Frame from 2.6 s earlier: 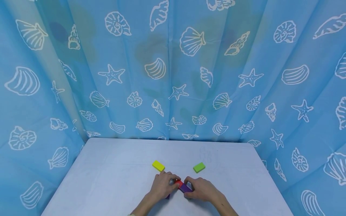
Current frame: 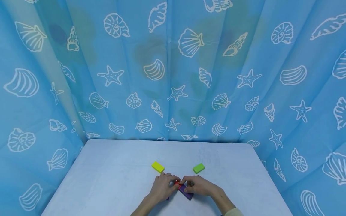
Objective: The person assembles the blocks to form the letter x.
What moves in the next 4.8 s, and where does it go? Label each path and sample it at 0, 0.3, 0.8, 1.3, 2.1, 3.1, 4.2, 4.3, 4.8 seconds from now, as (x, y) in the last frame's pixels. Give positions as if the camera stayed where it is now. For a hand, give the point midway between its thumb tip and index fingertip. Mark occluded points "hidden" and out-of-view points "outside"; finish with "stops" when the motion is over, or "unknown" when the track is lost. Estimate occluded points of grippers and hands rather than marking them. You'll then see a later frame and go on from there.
left hand: (182, 181) (182, 180) (181, 179) (176, 180) (169, 190) stops

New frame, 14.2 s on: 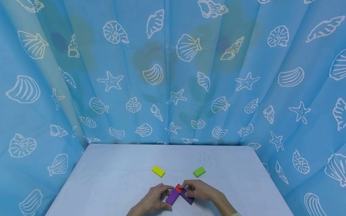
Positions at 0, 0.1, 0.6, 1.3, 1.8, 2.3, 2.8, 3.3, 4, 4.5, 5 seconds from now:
left hand: (176, 194) (177, 194) (177, 193) (177, 193) (177, 193) (178, 193) (178, 192) (177, 192) (172, 179) (164, 171) (163, 168)

